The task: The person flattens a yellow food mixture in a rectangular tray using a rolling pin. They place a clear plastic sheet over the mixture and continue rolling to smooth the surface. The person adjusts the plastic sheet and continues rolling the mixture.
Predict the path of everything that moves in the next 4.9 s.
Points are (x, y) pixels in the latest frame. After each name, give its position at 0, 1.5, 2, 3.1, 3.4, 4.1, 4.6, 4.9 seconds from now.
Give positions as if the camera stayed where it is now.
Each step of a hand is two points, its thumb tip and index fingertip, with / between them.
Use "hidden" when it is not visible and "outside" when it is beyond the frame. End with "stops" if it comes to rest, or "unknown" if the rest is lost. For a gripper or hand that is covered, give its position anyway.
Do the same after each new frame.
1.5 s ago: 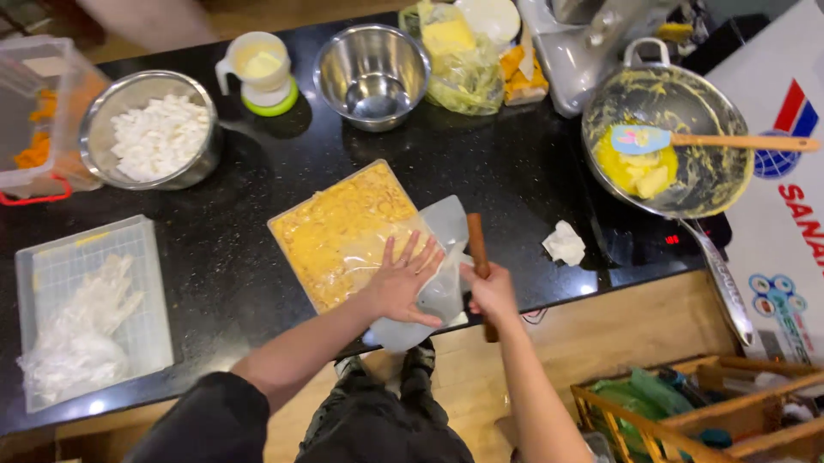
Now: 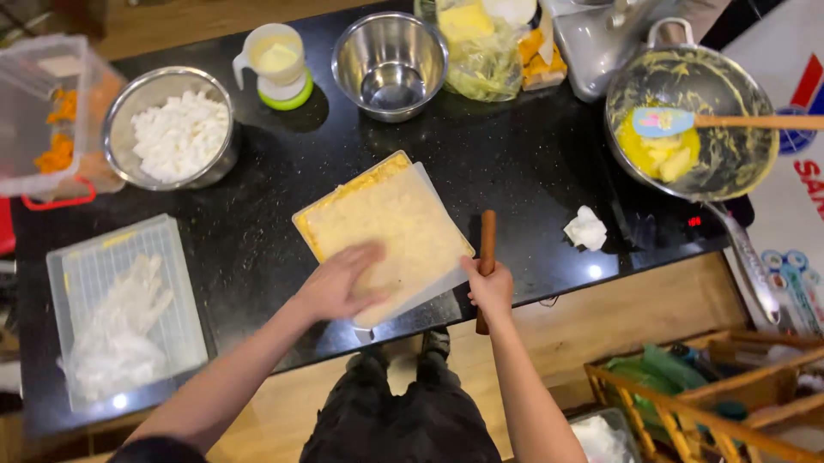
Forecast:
translucent plastic sheet: (390, 244) (399, 250) (403, 252) (403, 251) (400, 255) (409, 253) (415, 244) (417, 245)
left hand: (389, 302)/(384, 259) (425, 315)/(440, 233) (407, 271)/(412, 196) (427, 296)/(439, 222) (434, 299)/(445, 224) (440, 316)/(451, 243) (443, 323)/(460, 250) (412, 325)/(444, 268)
right hand: (465, 260)/(472, 269) (467, 257)/(468, 269) (469, 257)/(471, 269) (470, 256)/(470, 264) (466, 257)/(467, 270) (472, 253)/(475, 266) (474, 252)/(478, 266) (481, 251)/(485, 265)

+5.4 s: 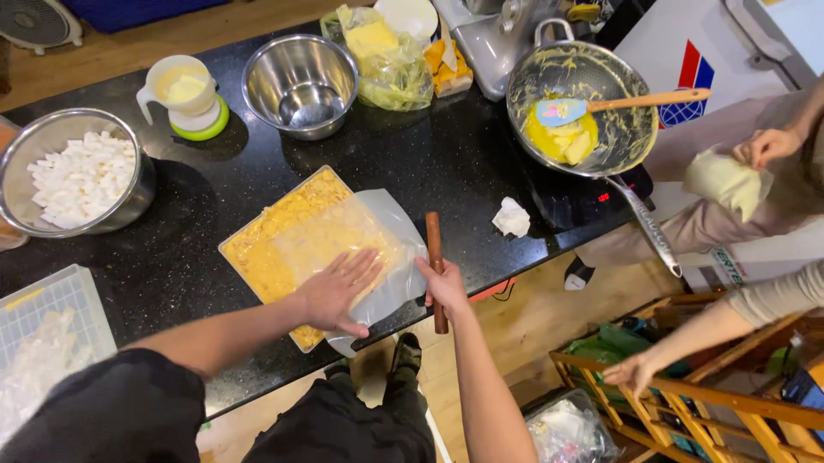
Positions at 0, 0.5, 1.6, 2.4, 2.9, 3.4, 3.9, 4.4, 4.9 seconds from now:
wooden rolling pin: (436, 273) (453, 271) (449, 277) (425, 219) (380, 71) (420, 233) (391, 286) (272, 66) (372, 198)
translucent plastic sheet: (353, 266) (361, 270) (363, 270) (356, 251) (292, 157) (329, 244) (317, 265) (192, 196) (289, 252)
rectangular tray of yellow mixture: (315, 257) (315, 257) (315, 257) (315, 257) (315, 257) (327, 253) (305, 280) (302, 296) (302, 296)
left hand: (370, 339)/(385, 265) (378, 320)/(369, 249) (377, 305)/(370, 235) (384, 334)/(363, 284) (249, 229)/(249, 212) (317, 292)/(258, 296) (325, 348)/(285, 287) (114, 251)/(112, 254) (327, 315)/(321, 312)
right hand: (417, 258)/(425, 272) (430, 261)/(434, 267) (430, 263)/(435, 270) (393, 226)/(410, 230) (346, 94)/(362, 104) (397, 245)/(410, 246) (361, 292)/(377, 299) (242, 84)/(258, 93) (360, 212)/(366, 210)

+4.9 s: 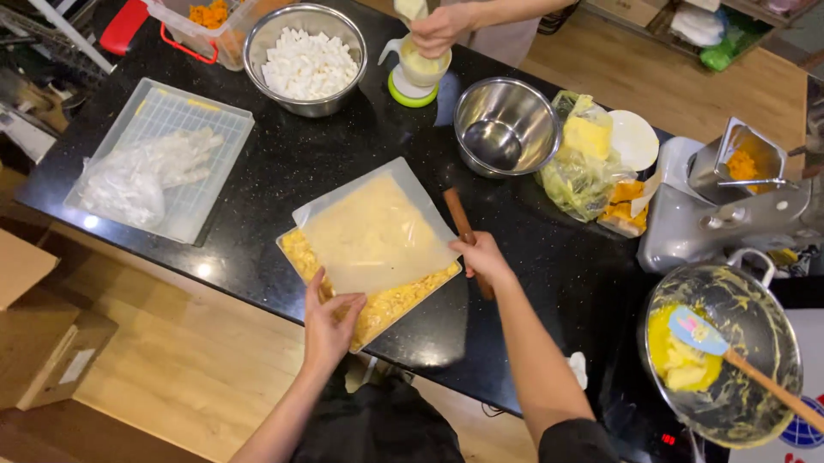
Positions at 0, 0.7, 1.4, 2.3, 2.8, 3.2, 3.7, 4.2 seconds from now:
wooden rolling pin: (469, 243) (436, 259) (412, 260) (453, 270) (463, 271) (459, 319) (443, 332) (443, 335)
translucent plastic sheet: (377, 228) (363, 254) (357, 254) (361, 248) (369, 247) (371, 260) (368, 264) (372, 276)
left hand: (361, 301)/(360, 294) (342, 325)/(340, 319) (338, 323)/(335, 318) (337, 308)/(331, 306) (322, 298)/(320, 301) (406, 280)/(411, 242) (401, 299)/(408, 254) (408, 319)/(414, 274)
right hand: (450, 245)/(455, 247) (425, 261)/(429, 256) (411, 268)/(414, 242) (429, 274)/(440, 279) (437, 267)/(446, 273) (438, 306)/(444, 308) (434, 313)/(426, 317) (433, 315)/(425, 318)

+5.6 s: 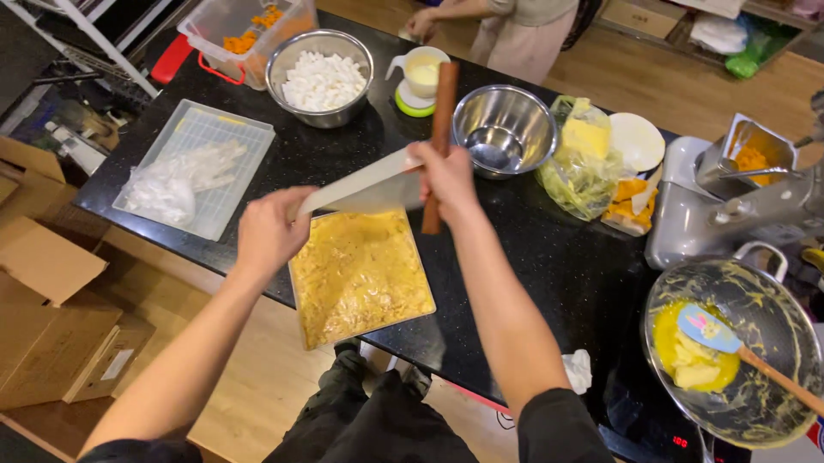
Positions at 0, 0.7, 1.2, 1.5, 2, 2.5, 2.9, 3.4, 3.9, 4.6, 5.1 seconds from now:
wooden rolling pin: (439, 148) (453, 275) (442, 268) (445, 268) (445, 263) (443, 253) (444, 256) (446, 257) (443, 257) (444, 258) (450, 247)
translucent plastic sheet: (367, 188) (363, 248) (358, 242) (361, 242) (363, 238) (359, 232) (359, 234) (359, 230) (358, 232) (358, 235) (359, 241)
left hand: (308, 219)/(320, 197) (428, 255)/(408, 230) (429, 254)/(401, 223) (427, 258)/(403, 230) (423, 242)/(398, 217) (395, 219)/(390, 212) (395, 223)/(391, 197) (402, 228)/(398, 199) (406, 233)/(394, 208) (396, 235)/(386, 211) (319, 240)/(314, 224)
right hand: (413, 152)/(418, 166) (434, 270)/(434, 274) (426, 264)/(427, 270) (428, 264)/(427, 269) (429, 259)/(429, 263) (428, 251)/(428, 255) (428, 253)/(429, 256) (429, 253)/(429, 256) (428, 253)/(428, 256) (428, 254)/(428, 258) (431, 237)/(439, 242)

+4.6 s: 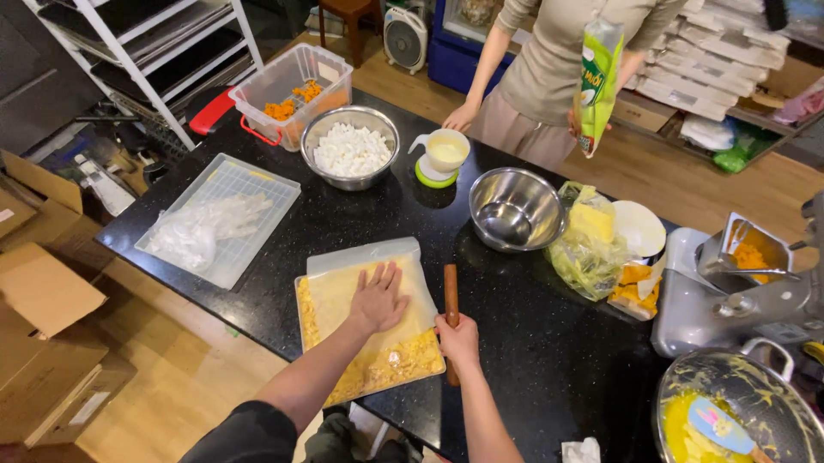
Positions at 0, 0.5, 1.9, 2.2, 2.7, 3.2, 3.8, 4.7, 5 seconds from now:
wooden rolling pin: (452, 324) (460, 314) (404, 352) (410, 360) (408, 368) (406, 343) (410, 347) (449, 315) (447, 305)
rectangular tray of yellow mixture: (368, 328) (370, 328) (352, 321) (349, 317) (348, 315) (357, 318) (356, 321) (362, 325) (362, 325)
left hand: (407, 297)/(399, 272) (332, 295)/(328, 280) (365, 279)/(383, 261) (377, 269)/(388, 256) (346, 290)/(368, 243) (334, 308)/(358, 263) (317, 310)/(340, 270) (327, 387)/(331, 354) (333, 389)/(326, 359)
right hand: (437, 319)/(436, 323) (441, 303)/(448, 308) (400, 331)/(402, 333) (405, 339)/(407, 341) (405, 347)/(406, 349) (398, 325)/(400, 326) (404, 329)/(407, 330) (432, 312)/(438, 314) (426, 305)/(439, 307)

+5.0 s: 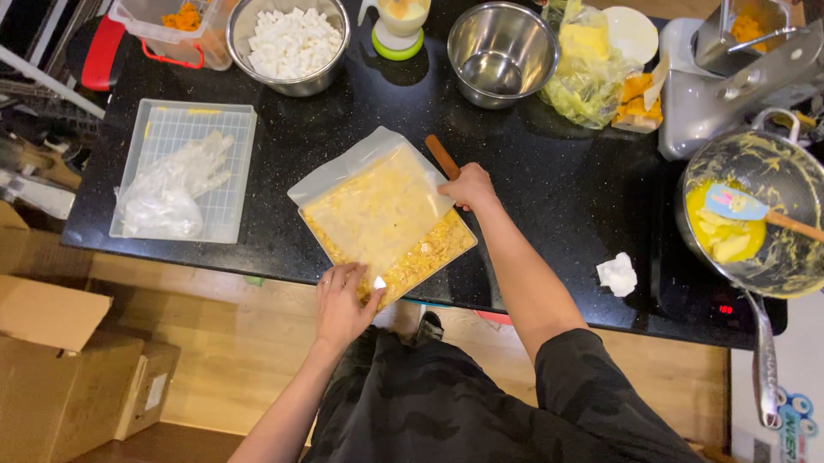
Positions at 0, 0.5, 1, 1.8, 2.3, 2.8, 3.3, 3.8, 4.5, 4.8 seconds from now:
wooden rolling pin: (461, 180) (403, 82) (484, 200) (485, 225) (410, 113) (442, 183) (445, 205) (439, 207) (439, 202) (437, 196)
translucent plastic sheet: (373, 206) (341, 162) (389, 211) (396, 223) (358, 179) (345, 204) (362, 217) stops
left hand: (384, 292)/(366, 270) (306, 236)/(306, 229) (344, 275)/(346, 270) (399, 204)/(377, 178) (325, 224)/(321, 220) (348, 262)/(333, 253) (348, 221)/(311, 215) (343, 214)/(315, 206) (331, 234)/(313, 214) (343, 263)/(329, 235)
right hand: (442, 187)/(453, 185) (365, 94)/(385, 95) (457, 203)/(472, 207) (461, 227)/(471, 228) (382, 118)/(394, 126) (415, 190)/(430, 194) (424, 215)/(435, 215) (419, 213)/(430, 214) (420, 208)/(429, 209) (415, 203)/(425, 204)

